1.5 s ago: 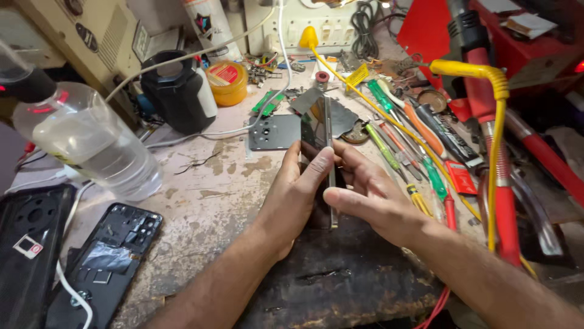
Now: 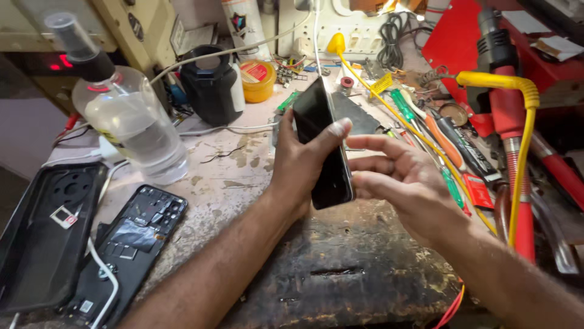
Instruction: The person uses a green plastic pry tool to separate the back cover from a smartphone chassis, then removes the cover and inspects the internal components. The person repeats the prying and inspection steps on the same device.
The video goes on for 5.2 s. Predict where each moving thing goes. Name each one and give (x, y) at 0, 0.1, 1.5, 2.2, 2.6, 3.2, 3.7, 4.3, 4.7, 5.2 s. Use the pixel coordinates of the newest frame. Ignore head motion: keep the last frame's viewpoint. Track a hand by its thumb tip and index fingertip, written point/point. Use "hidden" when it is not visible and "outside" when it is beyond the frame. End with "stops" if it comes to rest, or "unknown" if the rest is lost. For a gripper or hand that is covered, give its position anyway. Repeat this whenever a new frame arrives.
black smartphone with exposed back: (323, 144) (321, 151) (323, 157) (324, 165) (325, 168) (321, 169) (322, 165) (317, 166) (317, 167) (324, 172)
left hand: (343, 122)/(319, 107) (343, 132)/(322, 112) (310, 124)/(301, 111) (312, 132)/(315, 122) (316, 133)/(322, 124) (358, 156)/(316, 114) (360, 165)/(323, 104) (349, 177)/(324, 110) (350, 185)/(329, 116) (353, 203)/(326, 118)
right hand: (359, 177)/(350, 144) (354, 181)/(346, 148) (350, 183)/(354, 137) (344, 125)/(342, 74) (344, 108)/(339, 87) (360, 108)/(344, 102) (370, 114)/(365, 110) (365, 130)/(344, 78) (368, 136)/(344, 85) (365, 137)/(341, 122)

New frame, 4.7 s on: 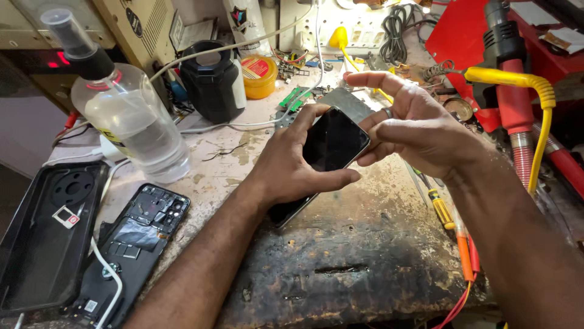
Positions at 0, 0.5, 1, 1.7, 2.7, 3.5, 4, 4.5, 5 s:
black smartphone with exposed back: (320, 164) (327, 170) (336, 138) (289, 142) (277, 137) (280, 135) (282, 134) (279, 139) (289, 148)
left hand: (353, 182)/(331, 112) (357, 201)/(328, 114) (324, 123)/(280, 74) (285, 92)/(261, 112) (293, 99)/(257, 92) (305, 105)/(263, 90) (303, 104)/(260, 91) (281, 99)/(261, 101) (271, 106)/(332, 110)
right hand: (372, 132)/(347, 80) (369, 133)/(344, 118) (389, 105)/(370, 91) (329, 151)/(317, 136) (324, 176)/(320, 137) (325, 176)/(318, 133) (324, 172)/(316, 130) (318, 174)/(328, 123) (274, 223)/(298, 166)

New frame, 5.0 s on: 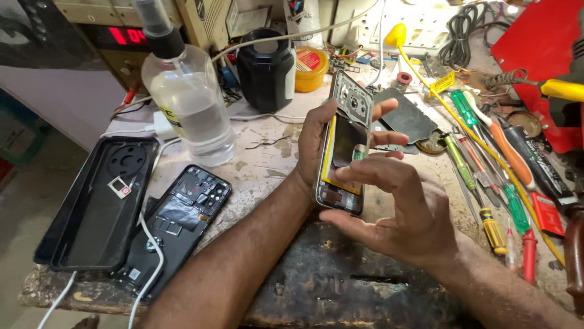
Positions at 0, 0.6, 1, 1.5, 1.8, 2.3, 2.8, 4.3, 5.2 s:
black smartphone with exposed back: (345, 144) (329, 138) (333, 141) (339, 138) (338, 134) (383, 104) (393, 140) (375, 154) (393, 145)
left hand: (328, 100)/(390, 111) (305, 89)/(348, 115) (306, 91)/(342, 119) (304, 94)/(341, 125) (298, 84)/(342, 113) (400, 135)/(317, 42) (433, 169)/(402, 90) (419, 129)/(376, 96) (428, 128)/(416, 91)
right hand: (323, 218)/(361, 164) (351, 200)/(348, 157) (369, 192)/(352, 156) (376, 180)/(380, 149) (378, 178)/(396, 136) (455, 132)/(509, 52) (453, 139)/(502, 72) (410, 151)/(433, 76) (425, 150)/(472, 72)

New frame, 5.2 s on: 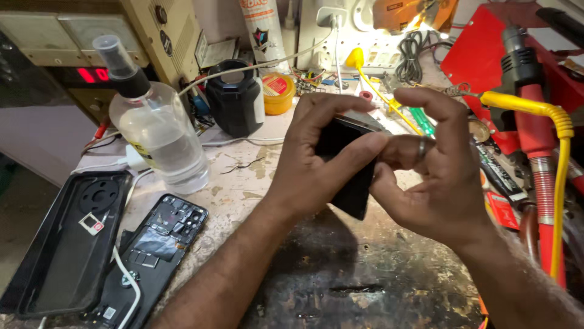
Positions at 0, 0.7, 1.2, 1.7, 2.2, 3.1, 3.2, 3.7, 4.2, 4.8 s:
black smartphone with exposed back: (349, 164) (351, 165) (352, 162) (358, 155) (353, 152) (322, 138) (322, 137) (331, 143) (380, 157) (389, 159)
left hand: (375, 147)/(363, 115) (363, 162)/(359, 126) (362, 154)/(360, 122) (377, 139)/(372, 109) (370, 138)/(361, 102) (320, 103)/(307, 97) (314, 101)/(304, 97) (331, 116)/(317, 98) (388, 162)/(381, 94) (393, 169)/(394, 103)
right hand: (378, 166)/(405, 97) (370, 166)/(399, 92) (372, 156)/(399, 83) (385, 146)/(410, 67) (367, 170)/(395, 82) (356, 188)/(344, 136) (355, 187)/(344, 133) (369, 182)/(352, 143) (406, 146)/(432, 82) (415, 145)/(435, 87)

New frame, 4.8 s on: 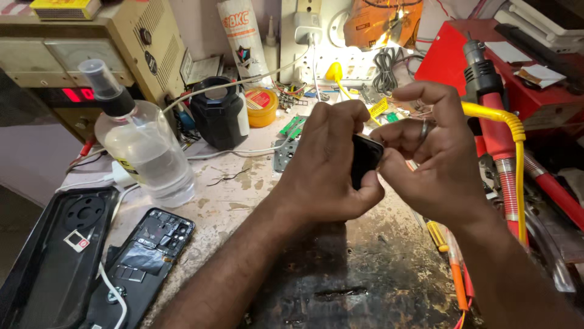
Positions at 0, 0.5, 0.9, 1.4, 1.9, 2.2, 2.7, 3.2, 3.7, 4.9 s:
black smartphone with exposed back: (361, 166) (347, 156) (343, 186) (339, 203) (340, 212) (340, 212) (335, 214) (333, 215) (330, 214) (327, 215)
small lime-green screwdriver: hidden hidden hidden hidden hidden hidden hidden (400, 177) (403, 157) (361, 136)
left hand: (367, 176)/(362, 114) (379, 161)/(331, 107) (336, 134)/(382, 146) (347, 183)/(383, 173) (349, 185)/(378, 181) (349, 186)/(379, 176) (350, 186)/(377, 186) (348, 168)/(348, 179) (341, 175)/(345, 181) (336, 178)/(342, 180)
right hand: (385, 152)/(399, 98) (386, 130)/(382, 101) (363, 160)/(366, 114) (360, 180)/(360, 146) (363, 192)/(359, 148) (362, 192)/(365, 152) (361, 194)/(352, 149) (411, 169)/(410, 166) (402, 155)/(403, 134) (341, 153)/(370, 120)

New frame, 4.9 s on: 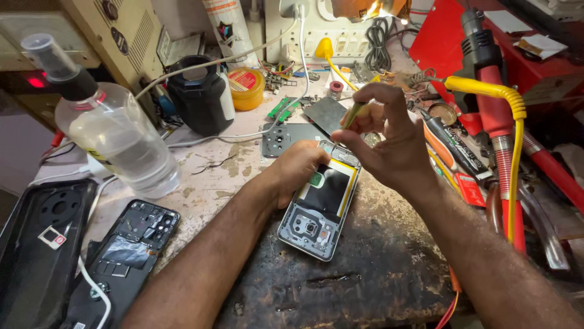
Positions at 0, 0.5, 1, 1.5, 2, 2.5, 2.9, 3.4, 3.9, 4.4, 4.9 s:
black smartphone with exposed back: (319, 199) (319, 200) (318, 201) (316, 201) (318, 200) (317, 202) (318, 206) (315, 211) (312, 208) (311, 214) (318, 228)
small lime-green screwdriver: (352, 114) (353, 114) (350, 116) (347, 114) (349, 110) (340, 137) (330, 143) (325, 145) (326, 144) (348, 117) (342, 128)
left hand: (327, 161)/(334, 163) (326, 158)/(332, 167) (324, 154)/(330, 163) (325, 155)/(328, 162) (324, 154)/(329, 162) (323, 157)/(328, 164) (321, 151)/(329, 162) (321, 154)/(321, 167) (323, 153)/(320, 166) (328, 167)/(327, 180) (344, 185)/(336, 195)
right hand: (332, 134)/(362, 96) (334, 133)/(359, 90) (334, 130)/(359, 88) (333, 127)/(358, 81) (335, 127)/(360, 80) (338, 151)/(330, 110) (327, 155)/(319, 104) (323, 162)/(317, 118) (325, 160)/(318, 118) (341, 138)/(339, 100) (330, 142)/(326, 116)

